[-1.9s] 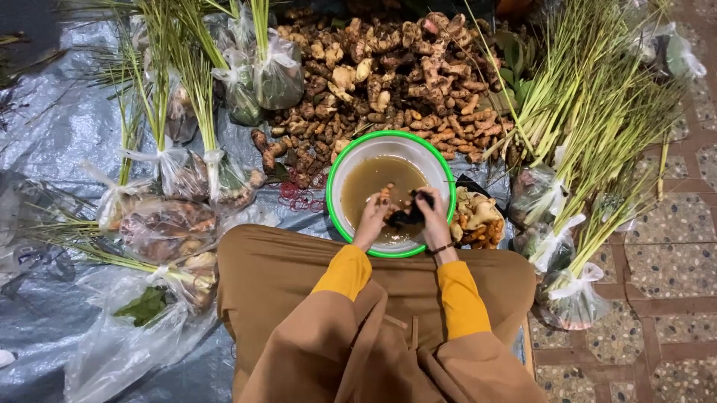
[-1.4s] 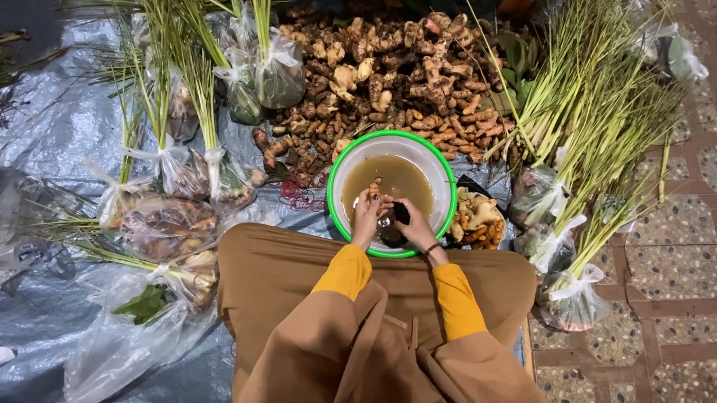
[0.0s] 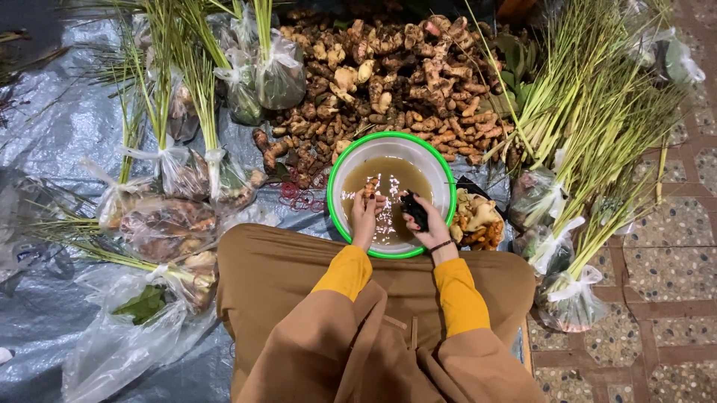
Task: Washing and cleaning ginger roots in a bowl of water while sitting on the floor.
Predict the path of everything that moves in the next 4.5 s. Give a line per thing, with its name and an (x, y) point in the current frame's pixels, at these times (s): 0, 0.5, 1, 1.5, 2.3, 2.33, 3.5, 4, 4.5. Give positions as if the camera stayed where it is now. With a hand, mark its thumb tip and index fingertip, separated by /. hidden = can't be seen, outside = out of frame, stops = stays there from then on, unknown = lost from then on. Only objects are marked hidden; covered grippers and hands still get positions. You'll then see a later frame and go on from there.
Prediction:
black scouring pad: (413, 209) (421, 208) (427, 203) (426, 207) hidden hidden (421, 211) (416, 212) (419, 206)
right hand: (414, 195)/(406, 191) (411, 201)/(414, 191) (432, 185)/(419, 207) (426, 188)/(418, 212) (401, 231)/(396, 213) (400, 232)/(395, 214) (423, 190)/(421, 192) (415, 203)/(412, 188) (410, 198)/(411, 192)

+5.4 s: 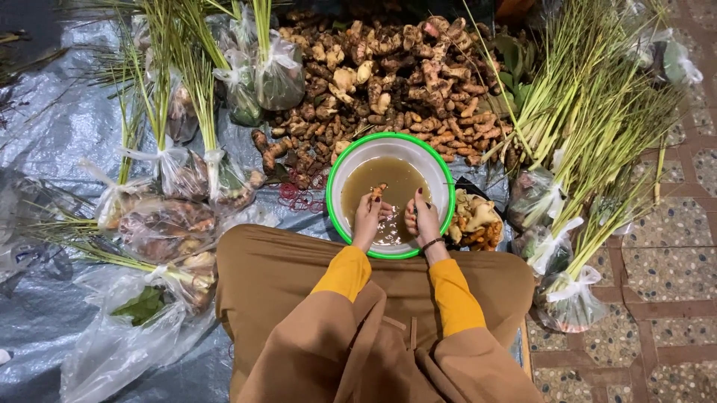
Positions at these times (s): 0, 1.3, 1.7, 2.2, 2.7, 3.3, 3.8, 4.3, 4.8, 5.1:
black scouring pad: (422, 208) (396, 210) (392, 212) (391, 210) (376, 209) (366, 205) (367, 201) (367, 198) (366, 203) (367, 205)
orange-brown ginger root: (376, 194) (387, 194) (394, 194) (405, 194) (410, 199) stops
left hand: (376, 198)/(377, 193) (381, 198)/(384, 188) (390, 198)/(392, 197) (388, 199)/(391, 202) (381, 200)/(383, 195) (372, 193)/(378, 213) (366, 190)/(372, 210) (368, 196)/(368, 182) (380, 196)/(378, 197) (382, 198)/(383, 200)
right hand: (421, 186)/(413, 212) (395, 200)/(405, 193) (393, 201)/(398, 185) (412, 194)/(409, 187) (418, 189)/(416, 185) (420, 193)/(419, 188) stops

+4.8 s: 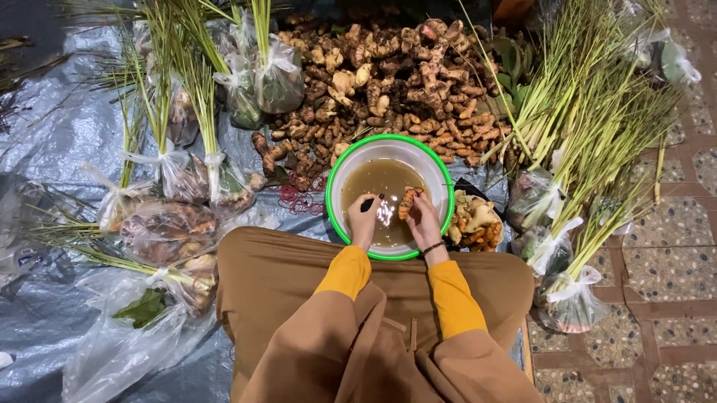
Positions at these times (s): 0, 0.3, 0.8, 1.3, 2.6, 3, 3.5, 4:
left hand: (381, 198)/(378, 199) (382, 200)/(383, 202) (377, 199)/(383, 195) (367, 192)/(372, 215) (360, 193)/(370, 213) (358, 197)/(375, 196) (381, 198)/(381, 193) (376, 203)/(376, 188)

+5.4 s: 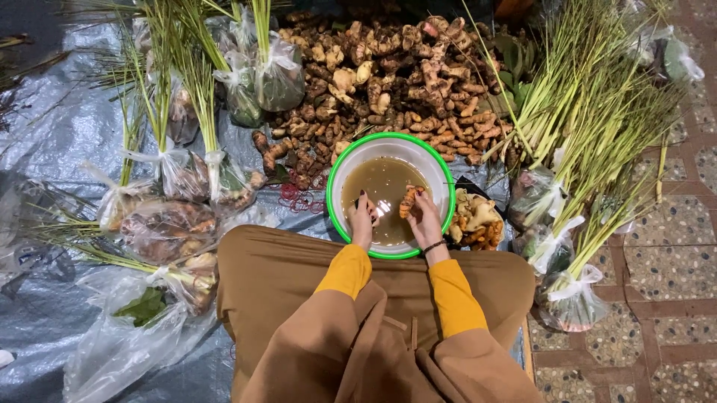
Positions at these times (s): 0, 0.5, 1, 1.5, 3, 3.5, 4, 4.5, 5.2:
black scouring pad: (360, 203) (380, 205) (383, 210) (376, 201) (383, 207) (386, 211) (392, 211) (393, 203) (388, 205)
orange-brown ginger root: (408, 201) (406, 201) (404, 201) (401, 198) (395, 218) (401, 212) (400, 213) (399, 215) hidden
left hand: (362, 188)/(367, 211) (376, 201)/(376, 187) (387, 194)/(384, 207) (372, 197)/(371, 192) (381, 199)/(382, 211) (389, 201)/(388, 215) (394, 209)/(398, 210) (388, 195)/(386, 205) (379, 201)/(380, 219)
right hand: (418, 193)/(419, 189) (415, 190)/(418, 188) (413, 193)/(415, 189) (408, 199)/(415, 183) (384, 212)/(394, 217) (398, 204)/(394, 215) (395, 210)/(400, 224) (397, 207)/(395, 217) (394, 204)/(396, 217)

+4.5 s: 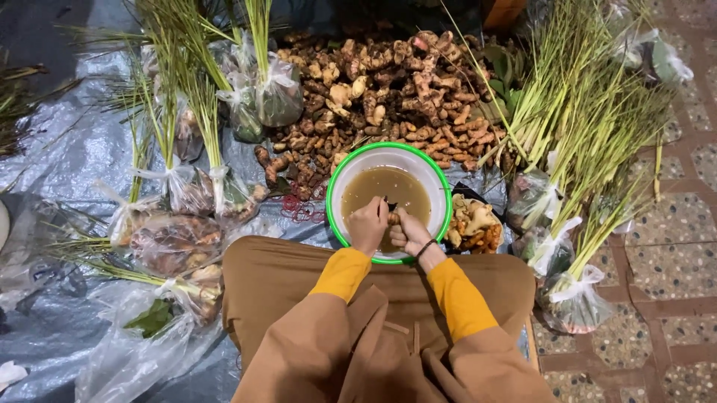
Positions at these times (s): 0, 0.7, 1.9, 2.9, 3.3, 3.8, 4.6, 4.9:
black scouring pad: (389, 207) (384, 209) (370, 207) (380, 214) (381, 213) (381, 217) (381, 220) (385, 213)
orange-brown ginger root: (395, 219) hidden (393, 209) (392, 222) (399, 219) (392, 225) (406, 230) (405, 225)
left hand: (383, 200)/(382, 209) (375, 206)/(377, 224) (349, 198)/(367, 192) (378, 209)/(380, 222) (375, 209)/(380, 227) (377, 210)/(382, 228) (367, 199)/(380, 207) (389, 213)/(393, 219)
right hand: (393, 212)/(391, 221) (391, 209)/(393, 222) (387, 215)/(400, 186) (384, 230)/(386, 217) (389, 221)/(394, 215) (384, 233)/(385, 220) (403, 213)/(407, 214) (392, 220)/(392, 208)

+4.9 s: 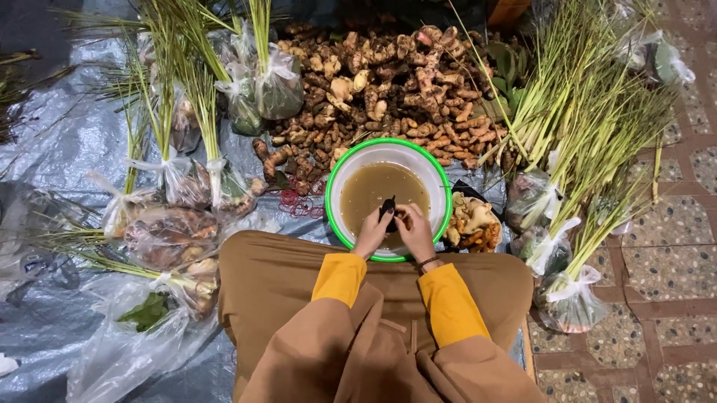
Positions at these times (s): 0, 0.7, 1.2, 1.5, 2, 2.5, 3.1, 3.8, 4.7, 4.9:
left hand: (391, 211)/(395, 216) (389, 211)/(395, 216) (397, 218)/(394, 213) (397, 219)/(386, 218) (384, 207)/(380, 212) (378, 208)/(381, 206) (379, 213)/(386, 204) (384, 212)/(392, 202) (391, 214)/(394, 211) (387, 211)/(391, 212)
right hand: (394, 218)/(394, 205) (397, 220)/(398, 212) (398, 218)/(400, 211) (402, 217)/(402, 209) (446, 203)/(448, 198) (471, 224)/(474, 221) (419, 208)/(425, 194) (415, 214)/(415, 195) (401, 214)/(409, 203) (400, 214)/(408, 203)

